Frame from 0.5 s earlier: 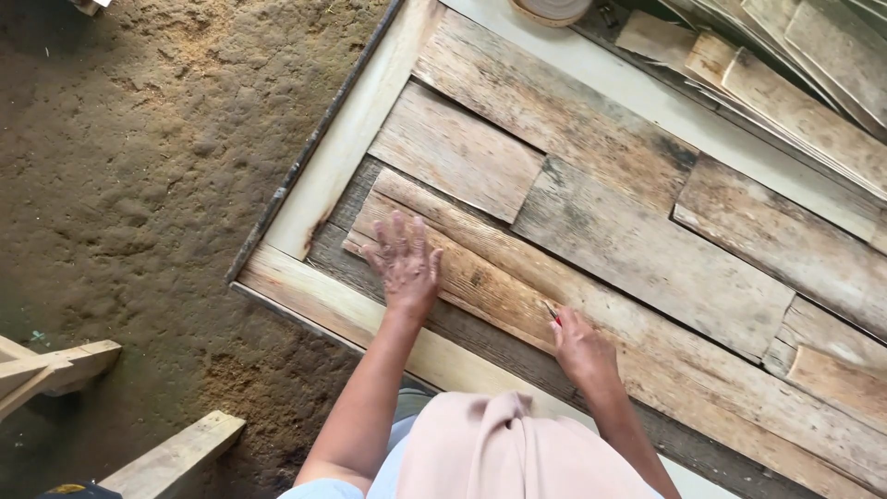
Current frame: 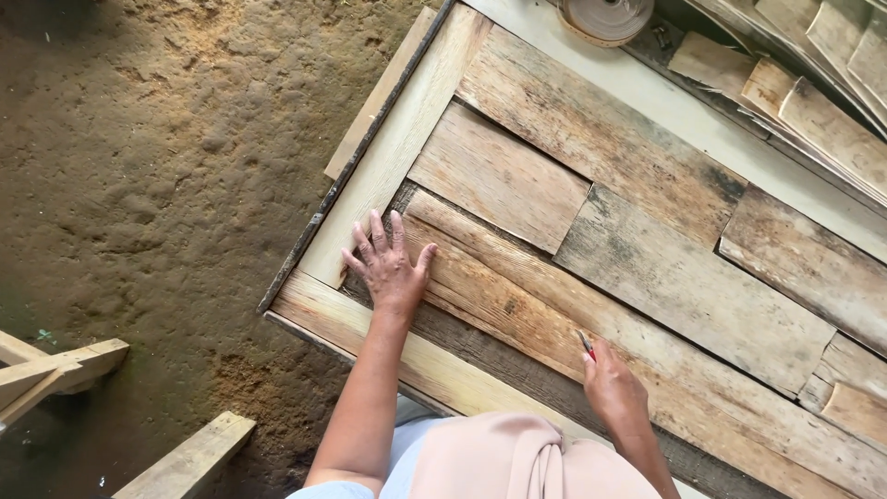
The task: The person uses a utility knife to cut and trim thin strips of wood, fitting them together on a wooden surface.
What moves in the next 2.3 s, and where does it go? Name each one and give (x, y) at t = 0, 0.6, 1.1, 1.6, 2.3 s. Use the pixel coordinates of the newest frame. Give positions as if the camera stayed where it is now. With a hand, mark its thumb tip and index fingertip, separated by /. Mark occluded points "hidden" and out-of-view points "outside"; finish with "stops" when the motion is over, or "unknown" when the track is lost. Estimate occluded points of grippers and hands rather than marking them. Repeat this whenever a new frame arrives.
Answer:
red utility knife: (586, 345) (491, 285) (487, 280) stops
long tan wood strip: (643, 365) (617, 346) (606, 335) stops
left hand: (436, 248)/(392, 213) (420, 241)/(389, 207) (416, 237)/(388, 206) (462, 242)/(446, 206) (458, 239)/(443, 204)
right hand: (586, 357)/(592, 358) (490, 293)/(498, 293) (486, 290)/(492, 286) stops

